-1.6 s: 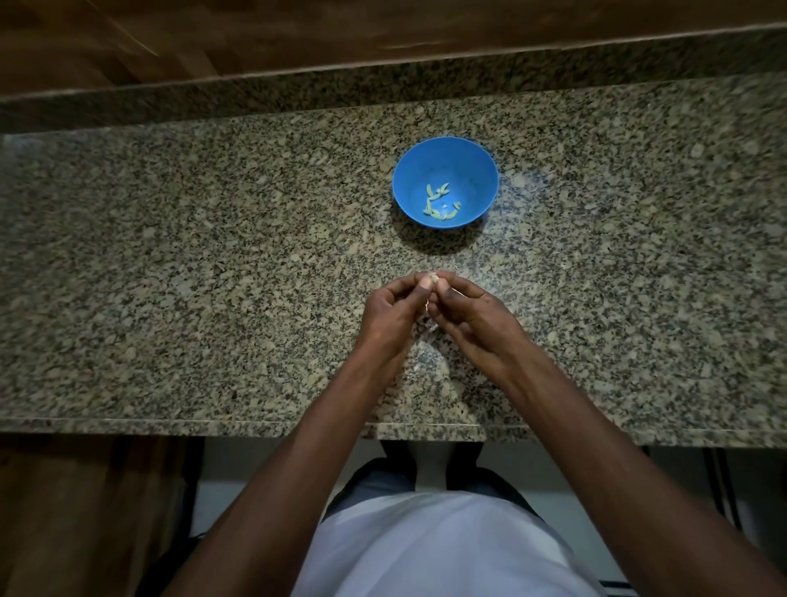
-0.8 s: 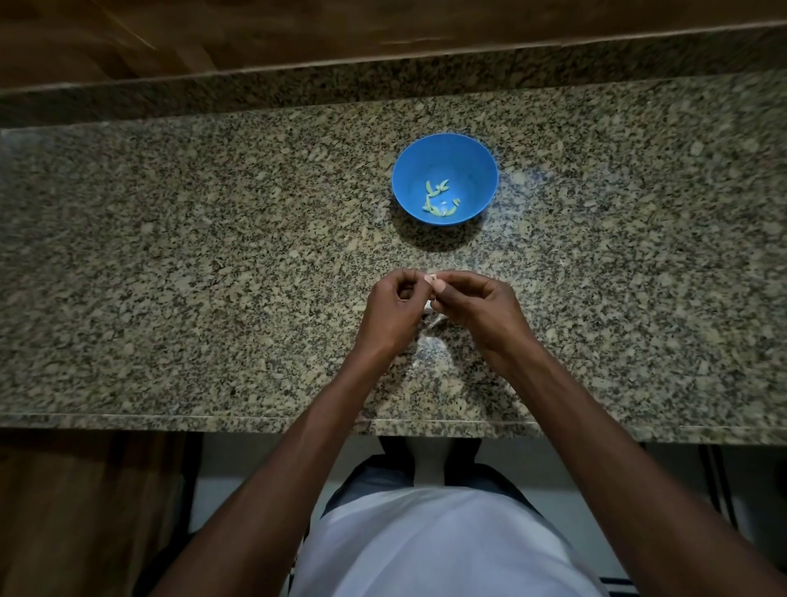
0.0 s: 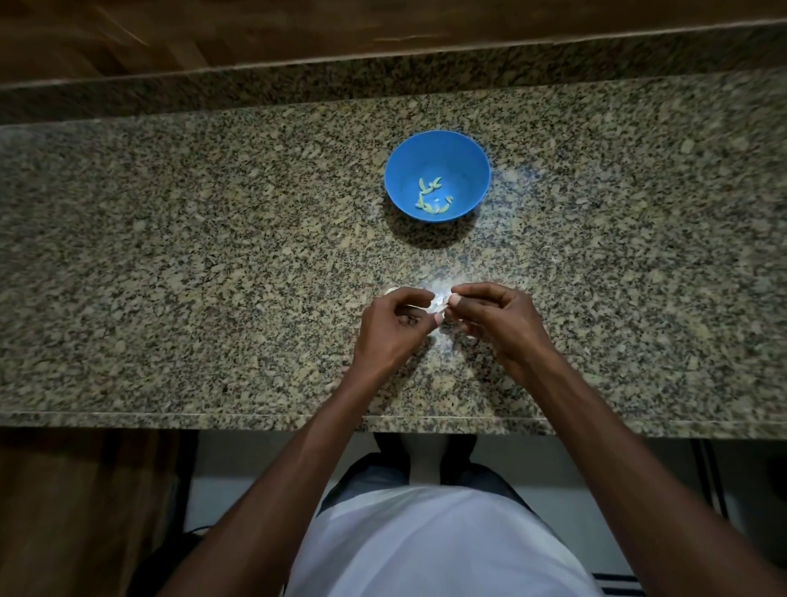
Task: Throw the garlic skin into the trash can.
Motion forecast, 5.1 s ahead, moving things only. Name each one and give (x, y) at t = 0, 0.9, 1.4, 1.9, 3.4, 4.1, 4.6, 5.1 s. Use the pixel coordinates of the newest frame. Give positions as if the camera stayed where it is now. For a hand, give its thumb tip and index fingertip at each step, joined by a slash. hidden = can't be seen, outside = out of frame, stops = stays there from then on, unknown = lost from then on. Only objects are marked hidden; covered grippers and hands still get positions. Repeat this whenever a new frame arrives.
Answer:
garlic clove: (446, 298) (451, 296) (440, 297) (437, 304) (478, 272) hidden hidden (480, 274)
papery garlic skin: (430, 308) (439, 311) hidden hidden hidden (462, 337) (449, 346) (384, 326)
left hand: (441, 314)/(432, 297) (441, 314)/(425, 302) (433, 298)/(432, 297) (432, 307)/(430, 307) (389, 298)/(384, 291) (384, 306)/(382, 298) (355, 311)/(354, 304) (345, 309)/(349, 306)
right hand: (452, 302)/(453, 296) (457, 301)/(456, 298) (446, 299)/(447, 294) (446, 301)/(444, 299) (485, 264)/(480, 268) (467, 333)/(468, 329) (455, 350)/(451, 334) (393, 339)/(384, 318)

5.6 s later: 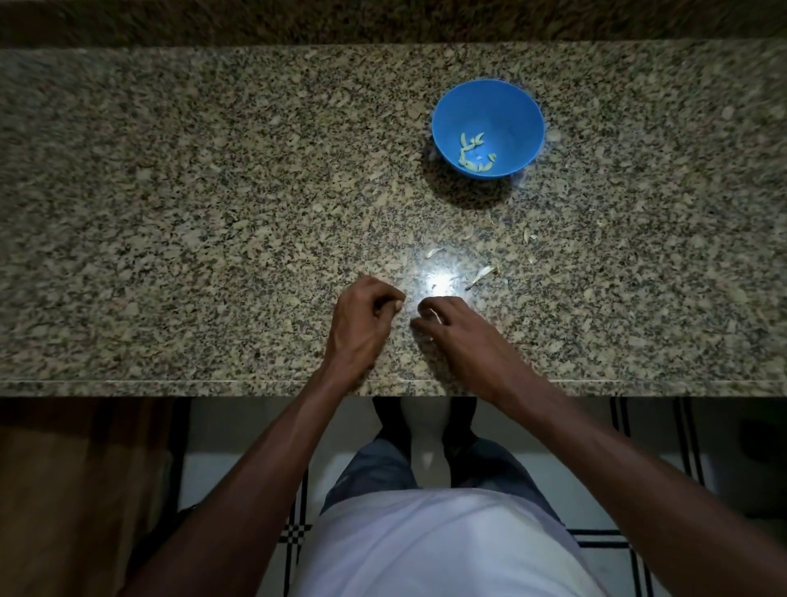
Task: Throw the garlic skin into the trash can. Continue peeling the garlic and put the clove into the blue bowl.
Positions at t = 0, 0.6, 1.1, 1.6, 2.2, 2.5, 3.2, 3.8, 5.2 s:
papery garlic skin: (419, 315) (434, 311) (446, 307) (424, 308) (107, 558) outside outside hidden hidden
left hand: (397, 301)/(402, 299) (387, 335)/(388, 331) (389, 332)/(390, 328) (377, 334)/(376, 327) outside outside outside outside/(186, 588) (436, 295)/(434, 282)
right hand: (429, 349)/(415, 321) (461, 348)/(453, 341) (455, 306)/(449, 302) (429, 313)/(421, 303) (108, 558)/(88, 565) outside outside outside/(171, 593) (574, 304)/(572, 289)

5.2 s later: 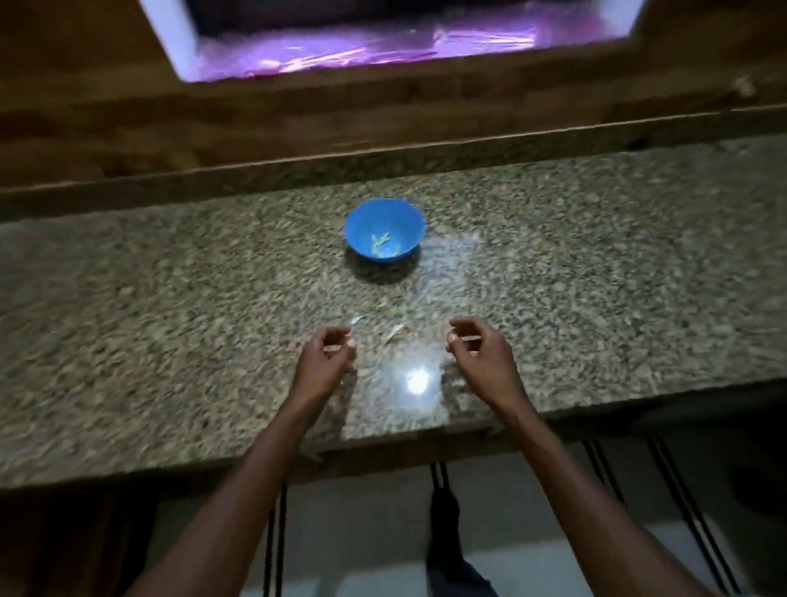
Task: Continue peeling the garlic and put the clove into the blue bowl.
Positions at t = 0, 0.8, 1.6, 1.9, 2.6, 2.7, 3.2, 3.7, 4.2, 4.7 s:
garlic clove: (357, 320) (357, 320) (361, 321) (374, 314) hidden hidden hidden hidden (416, 318) (397, 319)
left hand: (350, 343)/(349, 335) (358, 330)/(363, 325) (354, 315)/(355, 319) (363, 312)/(366, 309) (359, 324)/(350, 318) (358, 327)/(349, 321) (358, 329)/(351, 322) (357, 330)/(352, 323) (369, 322)/(364, 317) (387, 313)/(391, 311)
right hand: (453, 334)/(449, 323) (434, 292)/(436, 301) (393, 256)/(392, 250) (374, 309)/(371, 304) (430, 328)/(429, 332) (429, 330)/(427, 334) (429, 328)/(427, 332) (413, 324)/(413, 325) (418, 314)/(415, 316) (399, 313)/(400, 317)

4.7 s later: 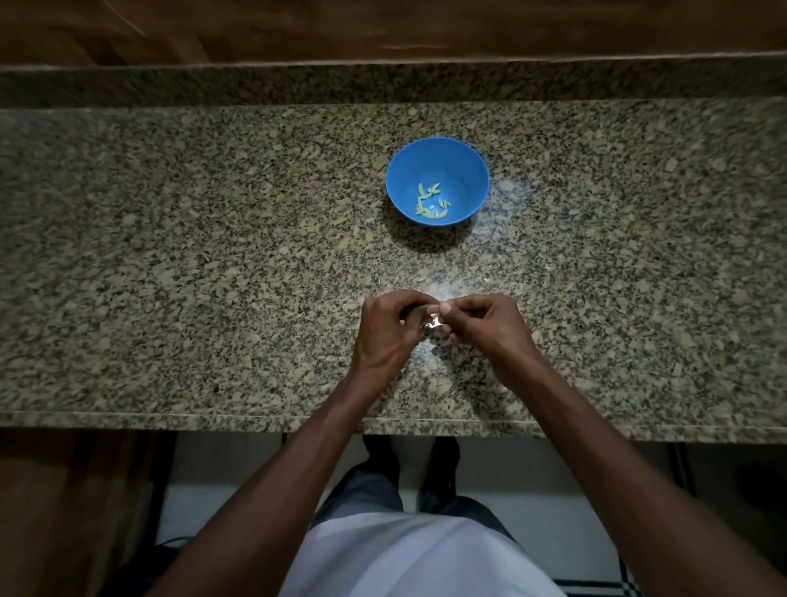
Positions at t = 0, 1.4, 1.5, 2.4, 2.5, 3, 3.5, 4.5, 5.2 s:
garlic clove: (438, 308) (426, 310) (426, 310) (408, 304) (413, 305) (415, 313) (427, 316) hidden hidden
papery garlic skin: hidden hidden hidden (451, 322) (453, 322) (454, 328) (443, 333) (422, 343) (422, 343)
dry garlic stem: (433, 322) (433, 322) (433, 322) (433, 322) (433, 322) (433, 322) (433, 322) (433, 322) (443, 292)
left hand: (427, 304)/(433, 302) (419, 316)/(417, 310) (421, 314)/(417, 306) (400, 304)/(403, 302) (405, 306)/(404, 305) (412, 317)/(405, 313) (419, 319)/(413, 313) (386, 307)/(385, 299) (388, 310)/(384, 296)
right hand: (442, 307)/(442, 310) (435, 308)/(434, 305) (436, 309)/(434, 308) (456, 323)/(454, 326) (459, 324)/(457, 322) (462, 324)/(456, 320) (437, 311)/(434, 314) (441, 345)/(433, 338) (455, 289)/(456, 282)

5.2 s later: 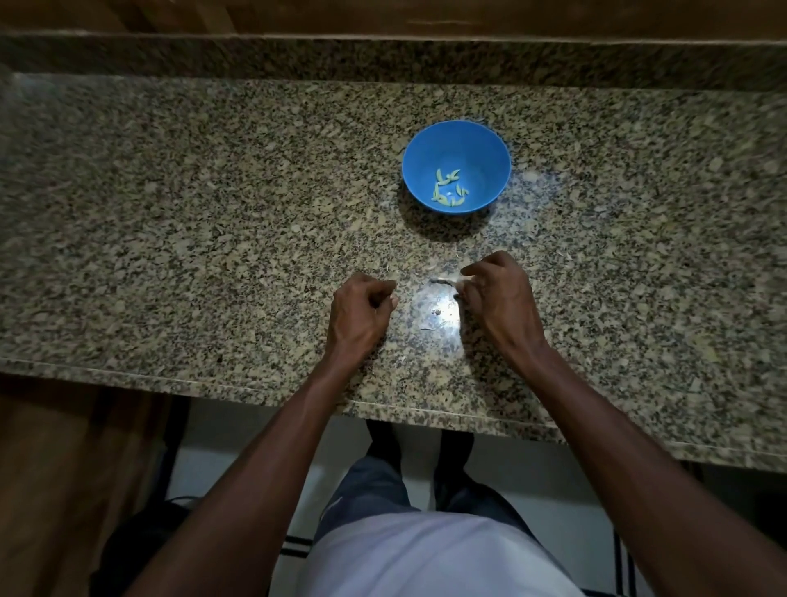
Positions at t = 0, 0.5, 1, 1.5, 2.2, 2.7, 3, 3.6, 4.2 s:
papery garlic skin: (427, 327) (427, 327) (427, 327) (427, 327) (410, 336) (432, 318) (419, 313) (21, 521) outside
left hand: (393, 297)/(391, 282) (368, 297)/(387, 279) (378, 330)/(401, 308) (404, 353)/(396, 315) (388, 336)/(394, 338) (402, 353)/(406, 350) (385, 346)/(401, 339) (48, 557)/(42, 552) outside
right hand: (462, 281)/(465, 273) (444, 310)/(433, 303) (444, 328)/(434, 312) (438, 342)/(432, 333) (429, 337)/(423, 344) (437, 315)/(432, 316) (422, 314)/(419, 312) (46, 515)/(47, 508) outside

